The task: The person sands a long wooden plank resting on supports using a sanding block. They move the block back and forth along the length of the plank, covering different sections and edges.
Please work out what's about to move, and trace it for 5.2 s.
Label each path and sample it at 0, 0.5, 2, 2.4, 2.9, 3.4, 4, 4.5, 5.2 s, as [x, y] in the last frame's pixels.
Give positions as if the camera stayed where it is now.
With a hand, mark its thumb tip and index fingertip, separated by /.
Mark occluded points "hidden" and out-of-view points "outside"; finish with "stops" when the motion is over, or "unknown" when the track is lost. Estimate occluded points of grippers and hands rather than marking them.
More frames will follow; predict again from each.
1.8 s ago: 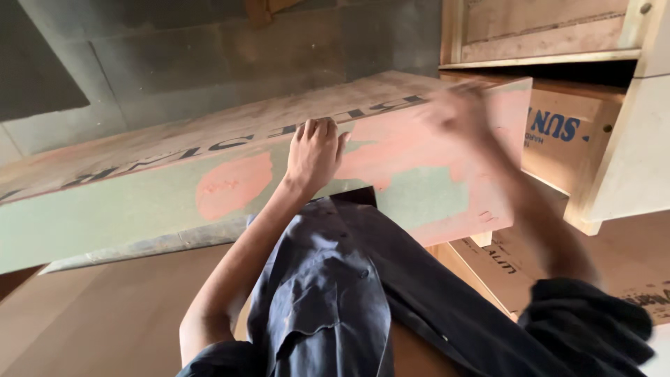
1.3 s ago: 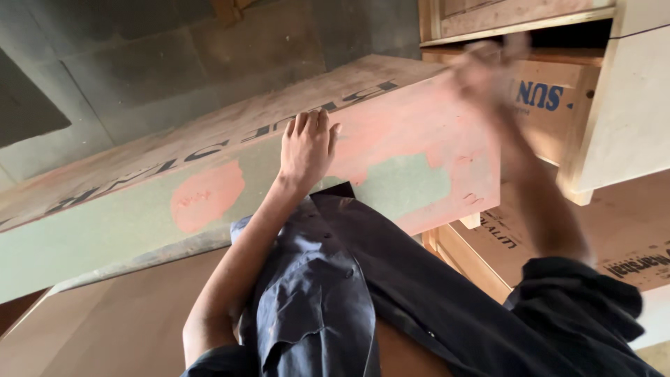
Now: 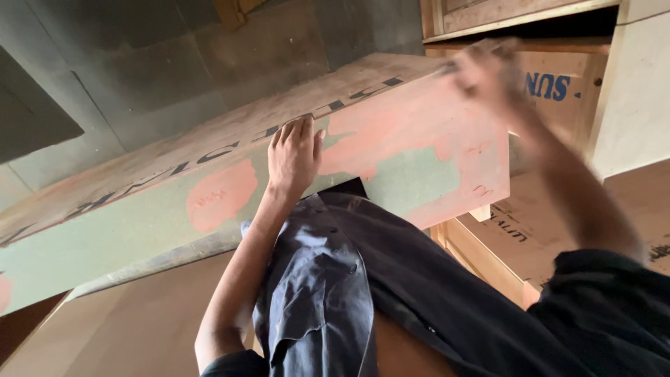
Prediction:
small dark sanding block: [473, 57] [494, 48] [314, 91] [227, 107] [177, 124] [135, 142] [193, 131] [167, 128] [223, 110]
left hand: [320, 132]/[308, 116] [322, 132]/[310, 115] [153, 172]/[150, 158] [97, 180]/[87, 163] [81, 183]/[63, 166] [75, 180]/[68, 167] [66, 179]/[57, 167] [59, 175]/[57, 171] [61, 175]/[67, 179]
right hand: [440, 76]/[447, 63] [482, 61]/[476, 59] [283, 118]/[285, 115] [223, 122]/[203, 117] [187, 141]/[163, 137] [144, 160]/[133, 158] [185, 140]/[183, 137] [177, 146]/[168, 146] [202, 138]/[198, 133]

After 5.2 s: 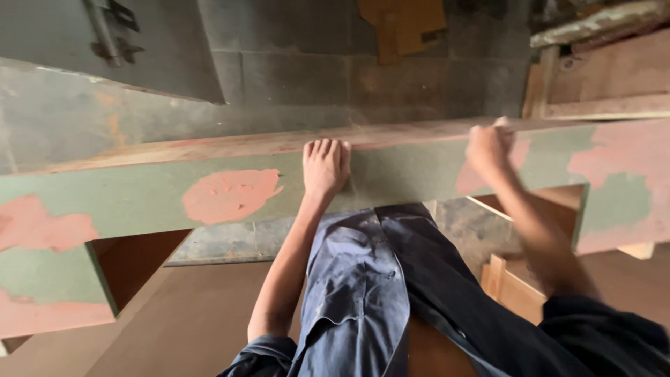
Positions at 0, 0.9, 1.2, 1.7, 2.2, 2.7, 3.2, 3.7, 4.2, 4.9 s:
small dark sanding block: [496, 127] [408, 150] [404, 147] [436, 136] [449, 124] [477, 120] [453, 122] [488, 128] [435, 133] [424, 133]
left hand: [347, 144]/[341, 148] [345, 145]/[342, 148] [335, 142]/[333, 141] [332, 136]/[327, 144] [323, 133]/[318, 144] [321, 133]/[316, 143] [315, 133]/[310, 135] [314, 133]/[312, 135] [316, 132]/[316, 128] [319, 141]/[318, 140]
right hand: [453, 144]/[449, 139] [410, 163]/[406, 158] [390, 150]/[387, 147] [423, 142]/[422, 138] [440, 124]/[437, 129] [457, 127]/[455, 132] [430, 141]/[425, 138] [470, 139]/[462, 133] [436, 140]/[430, 137] [418, 147]/[409, 138]

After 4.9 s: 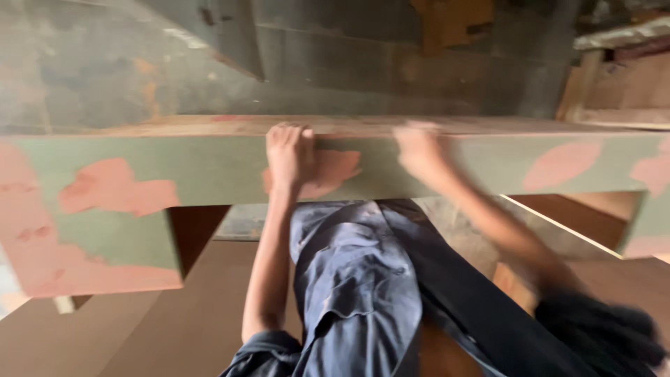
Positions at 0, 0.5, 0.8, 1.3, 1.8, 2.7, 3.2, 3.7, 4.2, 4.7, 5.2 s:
small dark sanding block: [417, 130] [356, 123] [416, 122] [382, 122] [408, 124] [303, 124] [265, 132] [225, 131] [164, 120] [161, 123] [129, 121]
left hand: [308, 132]/[307, 131] [305, 130]/[300, 129] [307, 135]/[299, 127] [300, 131]/[286, 109] [291, 133]/[279, 108] [323, 143]/[313, 124] [286, 147]/[273, 136] [239, 142]/[249, 133] [202, 126]/[199, 126] [163, 123]/[172, 118] [155, 135]/[159, 129]
right hand: [410, 144]/[402, 133] [368, 143]/[350, 122] [413, 139]/[405, 125] [370, 137]/[366, 131] [383, 139]/[381, 132] [388, 114]/[391, 104] [378, 111]/[376, 106] [363, 116]/[364, 107] [280, 138]/[282, 123] [274, 137]/[273, 123] [269, 138]/[268, 122]

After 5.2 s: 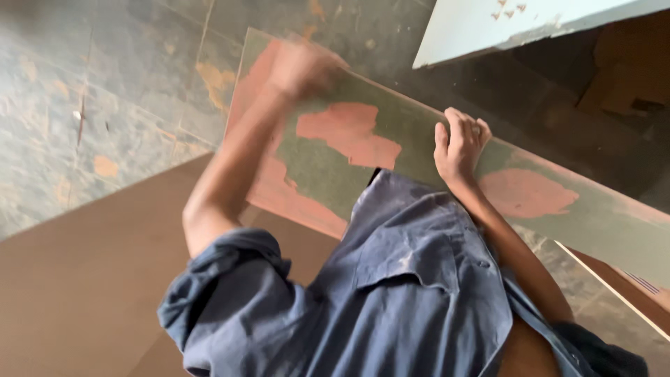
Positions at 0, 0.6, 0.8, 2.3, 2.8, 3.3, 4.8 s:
small dark sanding block: [321, 58] [300, 50] [304, 53] [305, 81] [298, 81] [381, 45] [557, 163]
left hand: [334, 80]/[339, 77] [305, 59]/[311, 58] [301, 61]/[306, 59] [297, 89]/[310, 80] [291, 86]/[307, 79] [375, 39]/[382, 22] [415, 125]/[413, 123]
right hand: [441, 129]/[450, 114] [439, 126]/[448, 112] [437, 123]/[447, 109] [319, 88]/[327, 85] [324, 80]/[325, 84] [387, 51]/[377, 42] [554, 169]/[555, 164]

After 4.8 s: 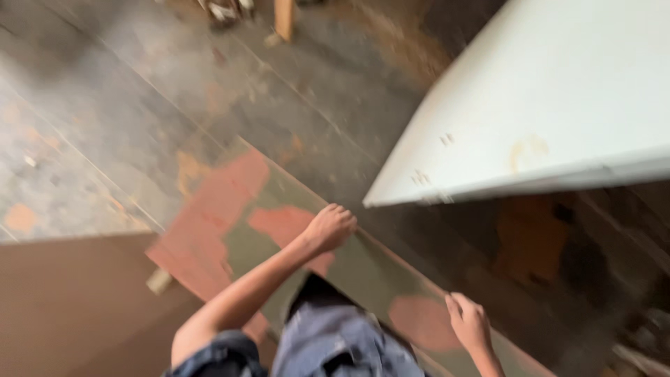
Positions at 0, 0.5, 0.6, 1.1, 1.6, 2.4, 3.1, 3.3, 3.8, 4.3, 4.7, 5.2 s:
small dark sanding block: [453, 298] [332, 178] [337, 176] [279, 124] [266, 110] [274, 119] [391, 200] [388, 197] [321, 150] [364, 174] [347, 166] [476, 239]
left hand: [347, 235]/[346, 233] [290, 145]/[287, 138] [269, 131]/[261, 118] [245, 122]/[240, 109] [236, 119]/[237, 107] [243, 118]/[247, 108] [305, 138]/[302, 131] [306, 140]/[303, 134] [249, 109]/[248, 100] [252, 106]/[254, 98] [300, 121]/[306, 124] [405, 200]/[399, 187]
right hand: [450, 303]/[453, 299] [334, 186]/[335, 173] [337, 184]/[336, 175] [278, 128]/[276, 124] [265, 118]/[266, 111] [271, 126]/[274, 124] [393, 205]/[392, 197] [386, 205]/[385, 193] [313, 153]/[312, 142] [364, 185]/[360, 169] [353, 178]/[350, 173] [451, 239]/[464, 244]

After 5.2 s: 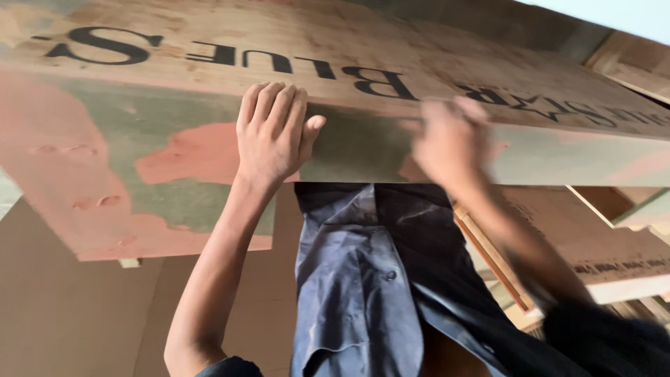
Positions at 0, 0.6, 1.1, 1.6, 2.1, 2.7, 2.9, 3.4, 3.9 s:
small dark sanding block: [445, 109] [539, 112] [484, 109] [429, 102] [142, 37] outside outside [504, 71] [454, 52]
left hand: [322, 116]/[302, 93] [394, 107]/[373, 99] [396, 110]/[376, 102] [381, 123]/[366, 115] [137, 147]/[115, 131] [79, 124]/[61, 112] [122, 114]/[103, 98] [279, 55]/[257, 9] [307, 75]/[299, 41]
right hand: [409, 122]/[429, 124] [521, 110]/[523, 109] [473, 112]/[474, 107] [404, 143]/[436, 105] [169, 110]/[145, 43] outside [45, 62]/outside [456, 64]/[508, 47] [425, 71]/[445, 54]

